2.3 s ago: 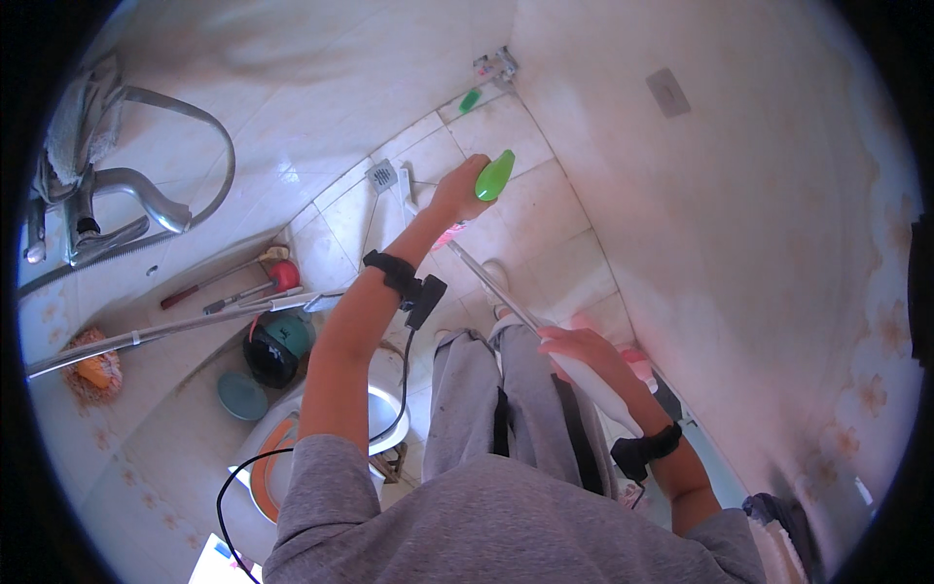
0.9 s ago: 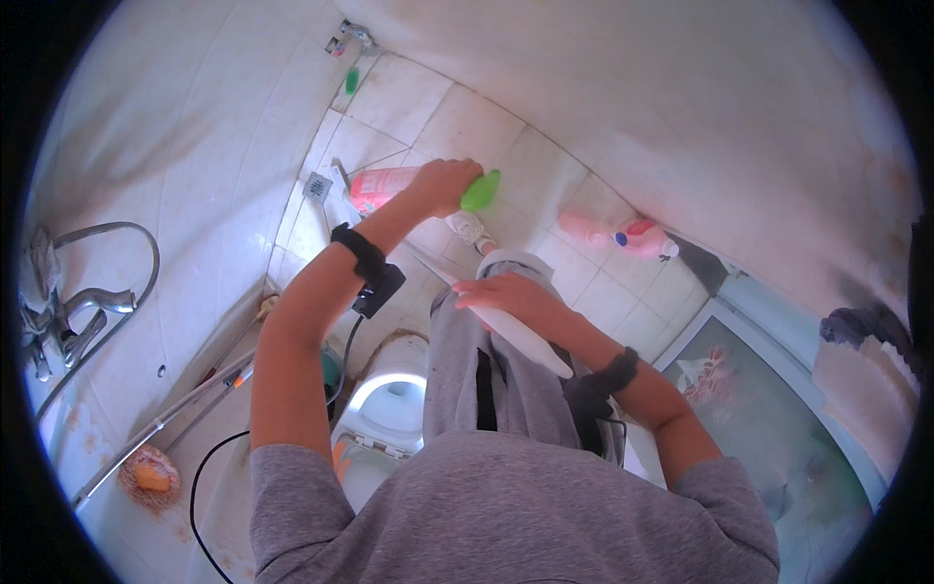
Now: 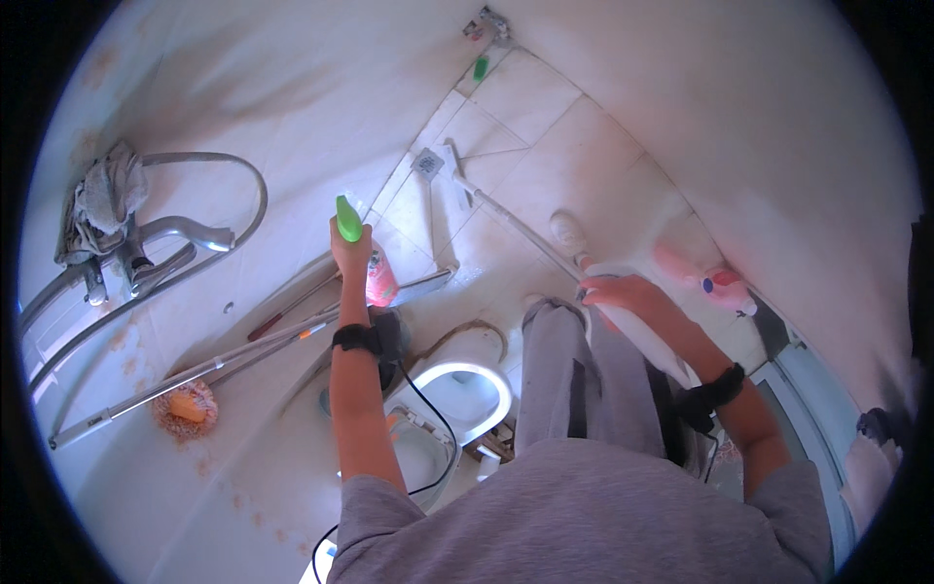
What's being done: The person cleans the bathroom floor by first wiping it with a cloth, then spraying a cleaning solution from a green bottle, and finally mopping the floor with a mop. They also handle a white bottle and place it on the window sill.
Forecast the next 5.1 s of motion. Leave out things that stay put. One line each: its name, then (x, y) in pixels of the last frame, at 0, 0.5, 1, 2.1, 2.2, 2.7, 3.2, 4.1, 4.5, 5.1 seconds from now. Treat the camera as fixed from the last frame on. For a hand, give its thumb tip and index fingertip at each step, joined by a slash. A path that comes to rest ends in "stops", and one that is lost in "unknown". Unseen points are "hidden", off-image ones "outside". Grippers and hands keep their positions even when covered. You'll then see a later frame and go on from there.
pink spray bottle with green trigger: (371, 263) (374, 292) (405, 248) (469, 192) (471, 198) (481, 212) (448, 245) (385, 291) (375, 332) (391, 342)
long-handled white floor brush: (550, 253) (533, 236) (537, 224) (556, 220) (558, 219) (555, 219) (550, 218) (529, 225) (497, 244) (489, 263)
left hand: (364, 225)/(348, 219) (366, 255)/(353, 248) (419, 214)/(407, 194) (484, 186)/(478, 162) (486, 192)/(482, 166) (497, 209)/(494, 190) (465, 230)/(452, 213) (376, 266)/(358, 260) (351, 308)/(343, 310) (383, 298)/(371, 302)
right hand: (611, 319)/(595, 302) (604, 309)/(587, 290) (610, 300)/(594, 280) (622, 293)/(603, 272) (623, 292)/(604, 272) (621, 290)/(602, 272) (622, 291)/(604, 273) (615, 281)/(592, 270) (596, 289)/(576, 270) (586, 294)/(567, 282)

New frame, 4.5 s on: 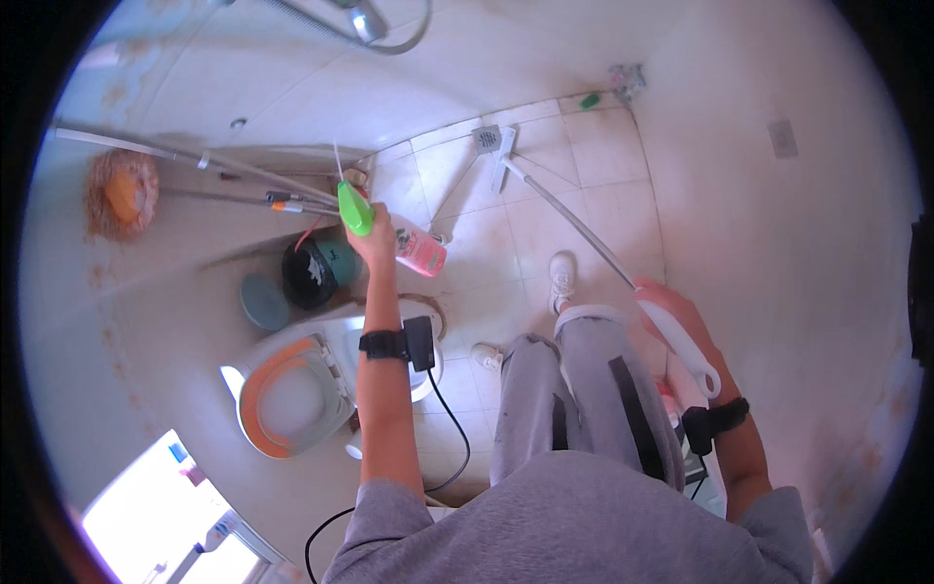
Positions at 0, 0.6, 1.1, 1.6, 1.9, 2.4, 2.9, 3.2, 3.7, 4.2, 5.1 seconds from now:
pink spray bottle with green trigger: (403, 241) (417, 261) (389, 360) (274, 569) (256, 559) (244, 540) (242, 532) (243, 529) (236, 544) stops
long-handled white floor brush: (591, 238) (569, 248) (552, 250) (525, 283) (490, 301) (477, 322) (482, 330) (458, 350) (466, 356) (465, 348) (480, 282)
left hand: (379, 204)/(366, 201) (422, 216)/(405, 212) (411, 308)/(393, 292) (268, 549)/(261, 549) (239, 560)/(244, 559) (225, 543)/(233, 548) (225, 533)/(229, 534) (228, 528)/(231, 530) (281, 507)/(280, 500) (448, 453)/(455, 436) (456, 504)/(447, 495)
right hand: (648, 321)/(644, 297) (635, 321)/(628, 302) (633, 318)/(622, 300) (575, 306)/(570, 280) (524, 330)/(526, 300) (511, 355)/(509, 326) (514, 364)/(509, 334) (485, 384)/(483, 350) (466, 376)/(470, 376) (454, 361)/(454, 373) (442, 381)/(450, 394)

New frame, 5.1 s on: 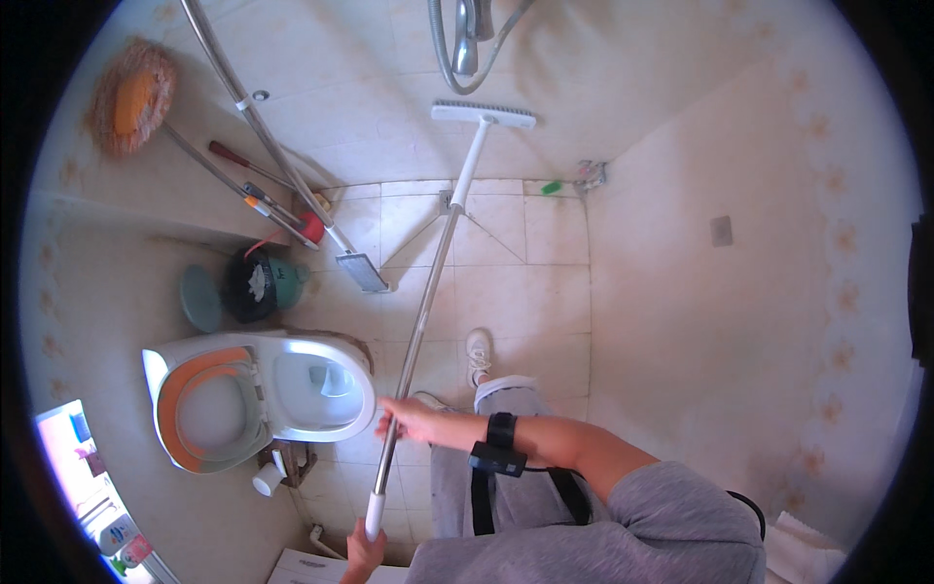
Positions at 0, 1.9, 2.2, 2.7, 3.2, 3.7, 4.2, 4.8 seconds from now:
long-handled white floor brush: (425, 311) (501, 282) (527, 271) (506, 260) (524, 256) (530, 248) (529, 256) (517, 267)
left hand: (383, 530)/(372, 522) (472, 439)/(462, 443) (497, 432)/(486, 435) (477, 418)/(467, 420) (499, 392)/(490, 394) (504, 371)/(497, 373) (499, 387)/(491, 390) (471, 437)/(462, 439)
right hand: (380, 396)/(386, 410) (475, 299)/(479, 309) (498, 292)/(504, 300) (474, 281)/(476, 291) (494, 273)/(497, 282) (503, 263)/(505, 270) (504, 268)/(512, 276) (486, 292)/(498, 304)

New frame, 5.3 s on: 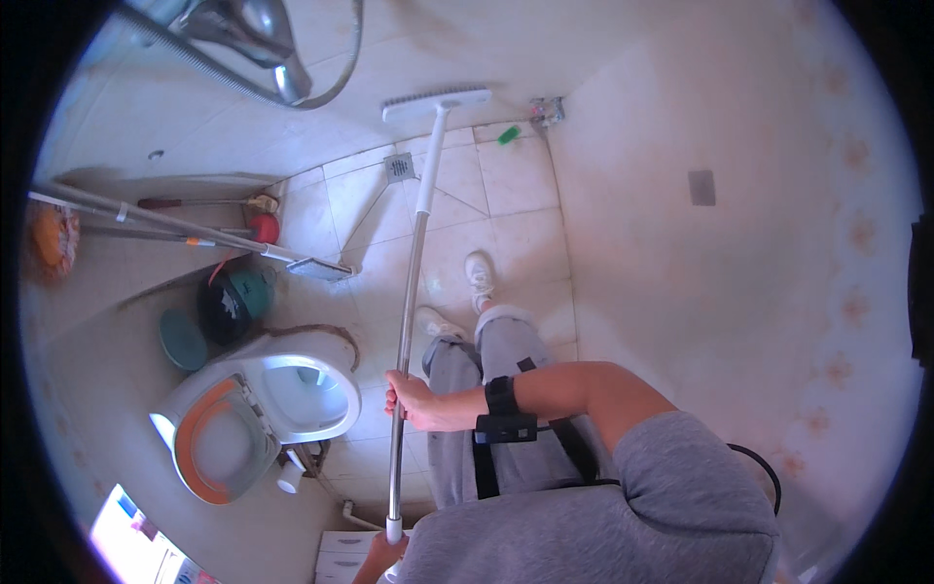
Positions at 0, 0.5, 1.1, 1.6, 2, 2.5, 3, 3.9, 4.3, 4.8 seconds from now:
long-handled white floor brush: (409, 304) (420, 296) (439, 273) (414, 260) (406, 266) (413, 299) (400, 309) (401, 326) (382, 324) (383, 327)
left hand: (407, 534)/(402, 542) (439, 495)/(435, 501) (443, 471)/(439, 480) (453, 393)/(455, 402) (436, 395)/(435, 389) (454, 506)/(440, 496) (441, 479)/(431, 478) (460, 529)/(449, 527) (417, 500)/(406, 499) (447, 511)/(431, 511)
right hand: (385, 374)/(390, 384) (405, 316)/(410, 329) (430, 284)/(435, 300) (413, 231)/(417, 247) (410, 246)/(413, 252) (415, 320)/(419, 329) (404, 296)/(407, 312) (401, 350)/(407, 364) (390, 316)/(393, 322) (390, 313)/(393, 327)

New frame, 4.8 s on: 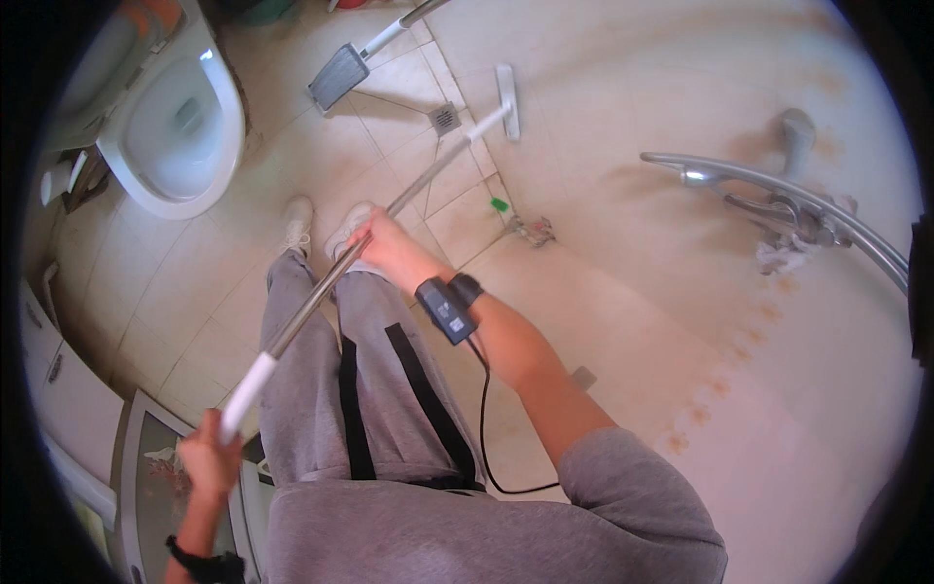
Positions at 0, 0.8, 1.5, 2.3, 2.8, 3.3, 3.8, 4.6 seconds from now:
long-handled white floor brush: (382, 218) (395, 278) (392, 278) (400, 235) (405, 219) (429, 213) (440, 207) (441, 208)
left hand: (229, 438)/(217, 427) (197, 448)/(188, 443) (202, 447)/(194, 439) (336, 342)/(315, 338) (333, 338)/(312, 333) (389, 332)/(374, 318) (421, 280)/(414, 276) (421, 317)/(414, 310)
right hand: (375, 205)/(368, 221) (380, 264)/(381, 278) (375, 265)/(378, 277) (411, 201)/(416, 205) (417, 194)/(410, 201) (423, 199)/(411, 203) (437, 184)/(428, 191) (432, 190)/(419, 201)

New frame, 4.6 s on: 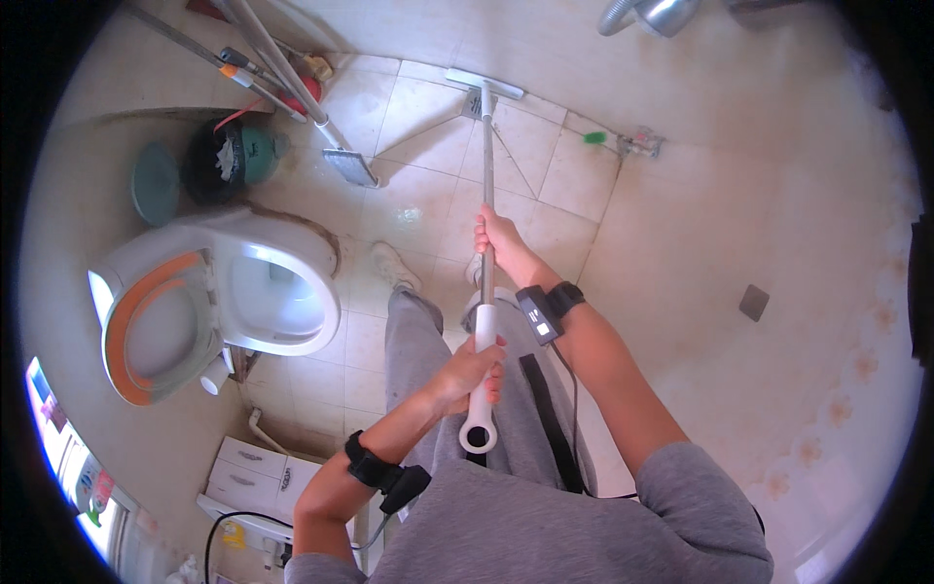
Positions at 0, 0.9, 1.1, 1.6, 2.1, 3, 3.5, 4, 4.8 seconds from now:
long-handled white floor brush: (489, 226) (416, 253) (450, 260) (450, 277) (543, 251) (571, 238) (475, 254) (514, 262) (537, 228)
left hand: (506, 354)/(503, 345) (389, 404)/(392, 398) (433, 408)/(433, 402) (380, 439)/(375, 422) (474, 379)/(469, 368) (502, 349)/(496, 335) (384, 406)/(378, 392) (419, 384)/(413, 370) (444, 336)/(438, 327)
right hand: (484, 204)/(480, 223) (399, 253)/(391, 272) (437, 253)/(428, 270) (434, 267)/(420, 281) (526, 231)/(506, 246) (556, 222)/(542, 231) (439, 254)/(431, 262) (487, 256)/(464, 272) (515, 215)/(493, 230)

